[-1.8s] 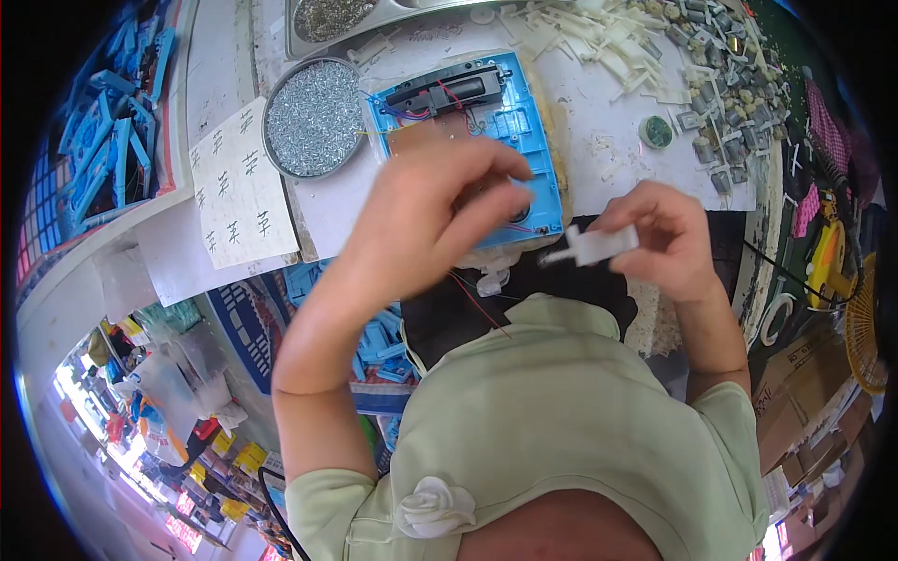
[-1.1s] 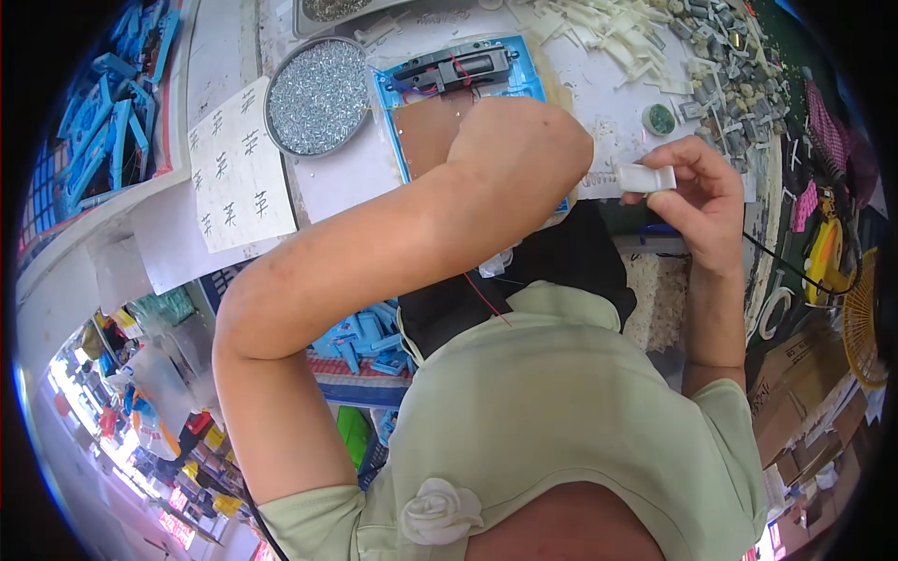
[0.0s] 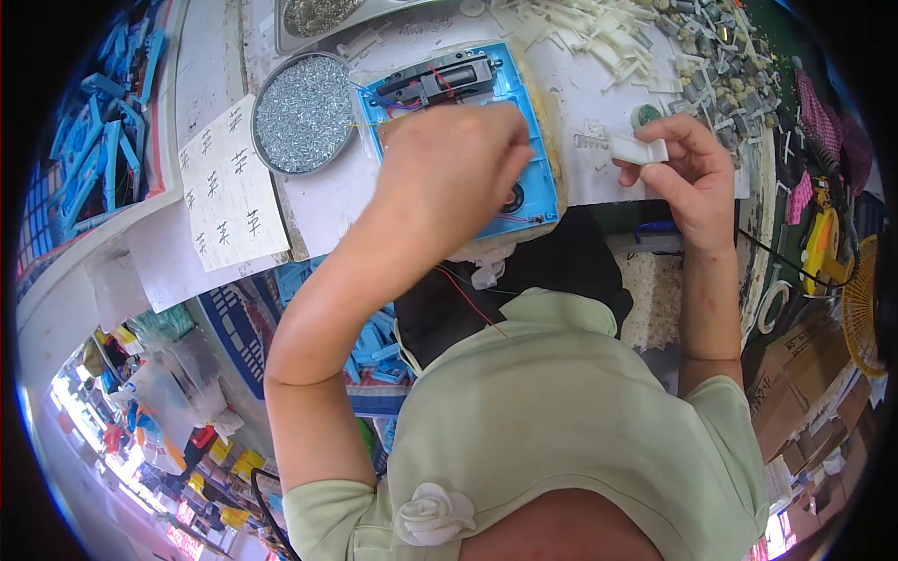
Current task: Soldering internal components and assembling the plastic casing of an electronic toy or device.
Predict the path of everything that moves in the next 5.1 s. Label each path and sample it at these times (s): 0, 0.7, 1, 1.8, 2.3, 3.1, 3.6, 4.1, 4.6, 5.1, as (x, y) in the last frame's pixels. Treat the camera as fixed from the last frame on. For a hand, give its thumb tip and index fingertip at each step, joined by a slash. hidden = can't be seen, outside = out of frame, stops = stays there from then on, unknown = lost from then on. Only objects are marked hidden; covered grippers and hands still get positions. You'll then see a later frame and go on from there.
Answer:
white plastic plunger piece: (634, 150) (516, 151) (508, 158) hidden hidden (514, 156) stops
small grey motor: hidden hidden hidden (657, 100) (684, 115) (722, 140) (676, 112) (681, 134) (663, 118) (667, 111)
left hand: (517, 148)/(503, 143) (470, 119)/(466, 113) (476, 120)/(468, 114) (585, 127)/(566, 116) (610, 129)/(620, 118) outside outside outside outside (532, 220)/(543, 203)
right hand: (641, 172)/(631, 132) (551, 164)/(535, 138) (544, 169)/(530, 145) (666, 117)/(666, 89) (644, 118)/(625, 91) (721, 155)/(724, 109) (680, 139)/(673, 96) (686, 159)/(679, 113) (673, 141)/(658, 104) (667, 132)/(651, 91)

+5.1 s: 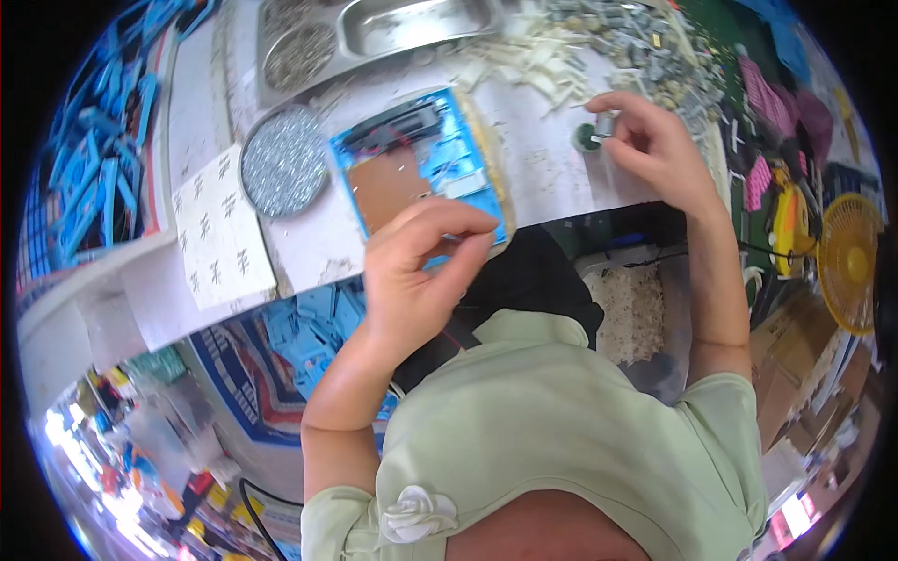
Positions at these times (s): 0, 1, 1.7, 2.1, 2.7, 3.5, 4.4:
small grey motor: (603, 126) (494, 226) (482, 249) (470, 233) (506, 176) (460, 150) hidden
left hand: (481, 239)/(489, 223) (478, 244)/(470, 217) (467, 257)/(464, 244) (456, 244)/(443, 232) (453, 195)/(436, 172) (372, 197)/(359, 179) (381, 159)/(371, 153)
right hand: (605, 146)/(587, 110) (500, 245)/(481, 198) (500, 265)/(486, 244) (493, 253)/(476, 233) (522, 195)/(514, 167) (476, 159)/(469, 136) (437, 142)/(409, 119)

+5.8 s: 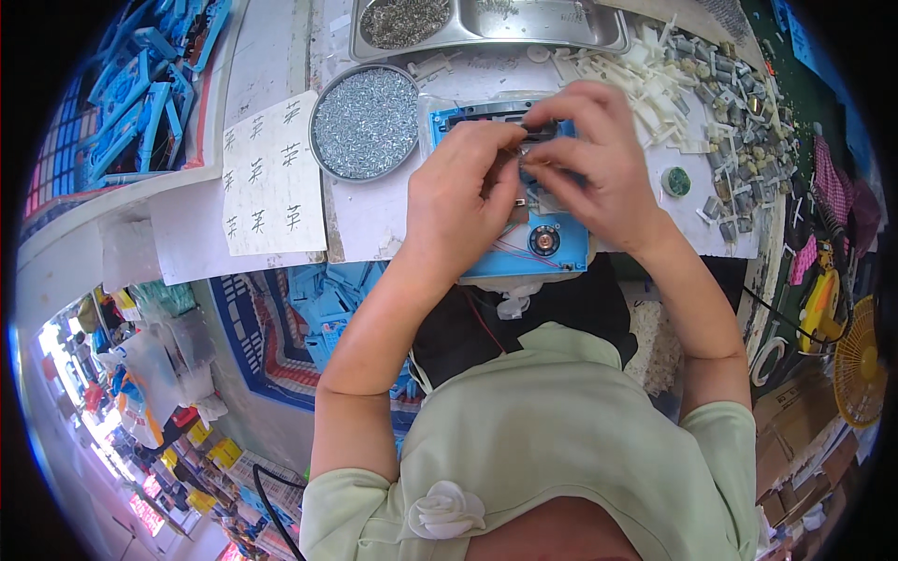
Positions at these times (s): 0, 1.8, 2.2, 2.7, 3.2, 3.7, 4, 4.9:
black soldering iron: (829, 231) (829, 231) (832, 242) (834, 320) (664, 237) (658, 237) (659, 239) (674, 232)
left hand: (507, 165)/(517, 137) (541, 169)/(548, 158) (538, 174)/(542, 158) (535, 175)/(540, 161) (536, 178)/(544, 164) (536, 178)/(544, 163) (536, 178)/(544, 163) (537, 170)/(549, 156)
right hand: (541, 169)/(543, 157) (750, 246)/(757, 242) (838, 275)/(834, 265) (827, 341)/(828, 331) (636, 262)/(653, 236) (628, 258)/(642, 234) (631, 258)/(645, 236) (639, 250)/(654, 229)

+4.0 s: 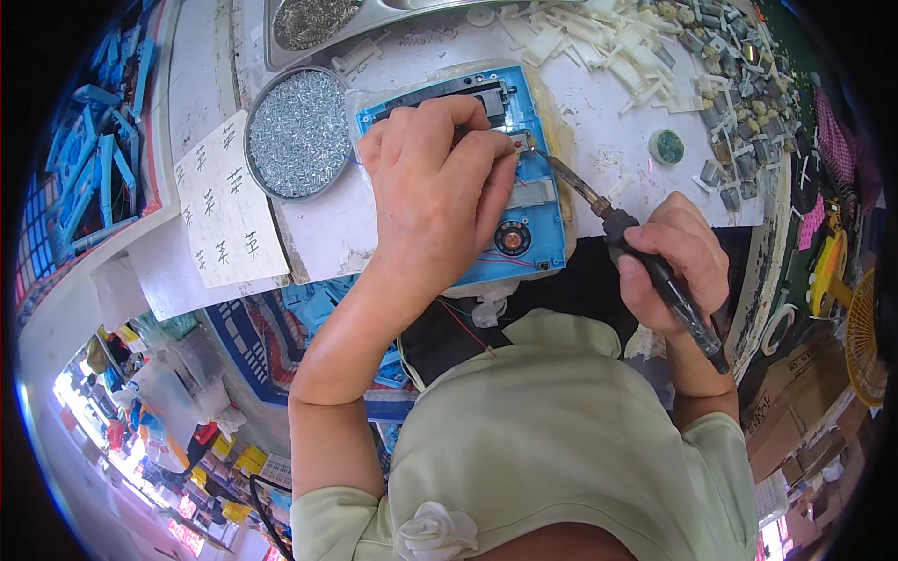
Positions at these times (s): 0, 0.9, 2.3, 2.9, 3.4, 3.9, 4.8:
black soldering iron: (647, 255) (674, 244) (669, 240) (673, 241) (667, 232) (675, 248) (620, 241)
thin yellow wire: (518, 151) (514, 146) hidden hidden (470, 143) stops
left hand: (496, 164)/(502, 147) (495, 156)/(505, 137) (498, 154)/(508, 136) (503, 155)/(509, 137) (358, 191)/(329, 157) (479, 182)/(509, 162) (445, 151)/(441, 142)
right hand: (619, 249)/(633, 226) (628, 239)/(644, 217) (619, 235)/(636, 214) (625, 233)/(643, 212) (641, 220)/(661, 197) (644, 223)/(663, 200) (608, 222)/(625, 190)

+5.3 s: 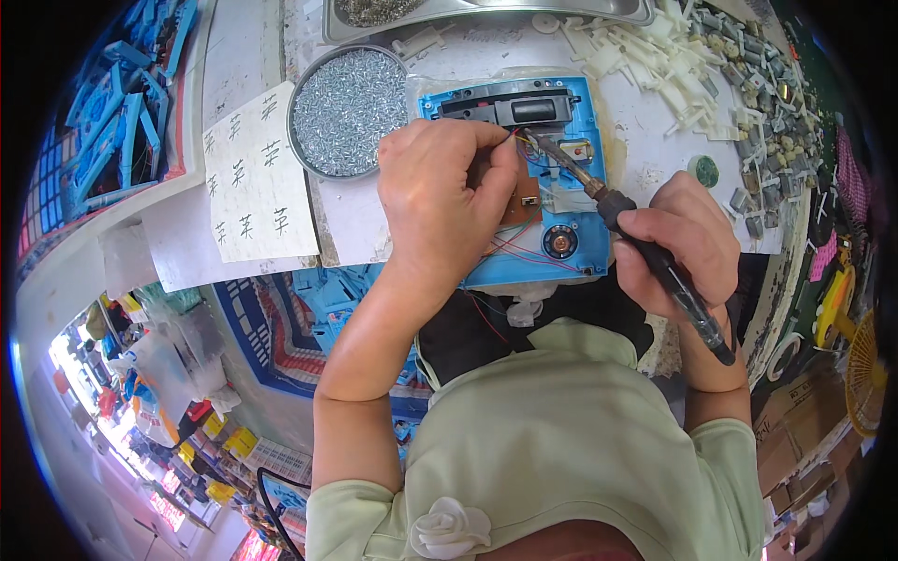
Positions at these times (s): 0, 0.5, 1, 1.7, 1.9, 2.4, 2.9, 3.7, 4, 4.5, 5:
black soldering iron: (641, 240) (638, 239) (637, 235) (649, 243) (650, 243) (652, 243) (635, 238) (642, 244) (644, 244) (645, 244) (684, 200)
left hand: (503, 148)/(499, 147) (508, 147)/(502, 149) (506, 141)/(500, 147) (507, 141)/(499, 145) (506, 144)/(499, 145) (505, 148)/(498, 146) (504, 141)/(498, 146) (505, 140)/(499, 146) (506, 141)/(499, 146) (504, 147)/(499, 147) (479, 149)/(471, 138)
right hand: (614, 232)/(626, 211) (612, 234)/(621, 214) (609, 230)/(618, 211) (620, 237)/(629, 223) (622, 237)/(635, 222) (621, 238)/(635, 223) (611, 229)/(616, 215) (621, 233)/(627, 222) (620, 237)/(629, 222) (621, 236)/(627, 222) (617, 228)/(646, 173)

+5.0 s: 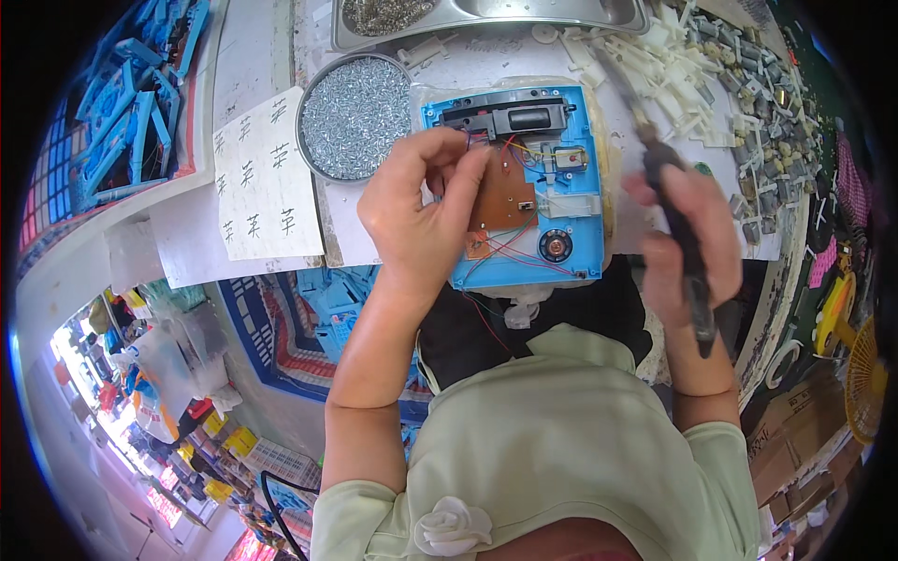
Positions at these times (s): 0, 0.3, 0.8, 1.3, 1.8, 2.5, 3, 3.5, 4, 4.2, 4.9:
black soldering iron: (673, 203) (574, 180) (661, 204) (643, 217) (639, 215) (671, 243) (685, 250) (698, 201) (613, 187) (606, 174) (689, 278)
thin blue wire: (474, 143) (512, 155) (523, 147) (518, 145) (520, 144) (518, 144) (512, 144) (480, 144) stops
left hand: (479, 156)/(470, 145) (498, 166)/(494, 158) (507, 161)/(498, 152) (505, 157)/(497, 150) (507, 158)/(499, 150) (505, 154)/(497, 150) (515, 170)/(506, 156) (555, 197)/(548, 187) (550, 197)/(542, 188) (549, 199)/(542, 188) (530, 228)/(543, 219)
right hand: (609, 232)/(635, 178) (537, 198)/(538, 140) (631, 219)/(649, 164) (620, 219)/(624, 180) (614, 220)/(623, 180) (652, 245)/(664, 207) (673, 256)/(689, 219) (652, 213)/(680, 166) (582, 194)/(594, 146) (576, 192)/(589, 139) (676, 295)/(680, 263)

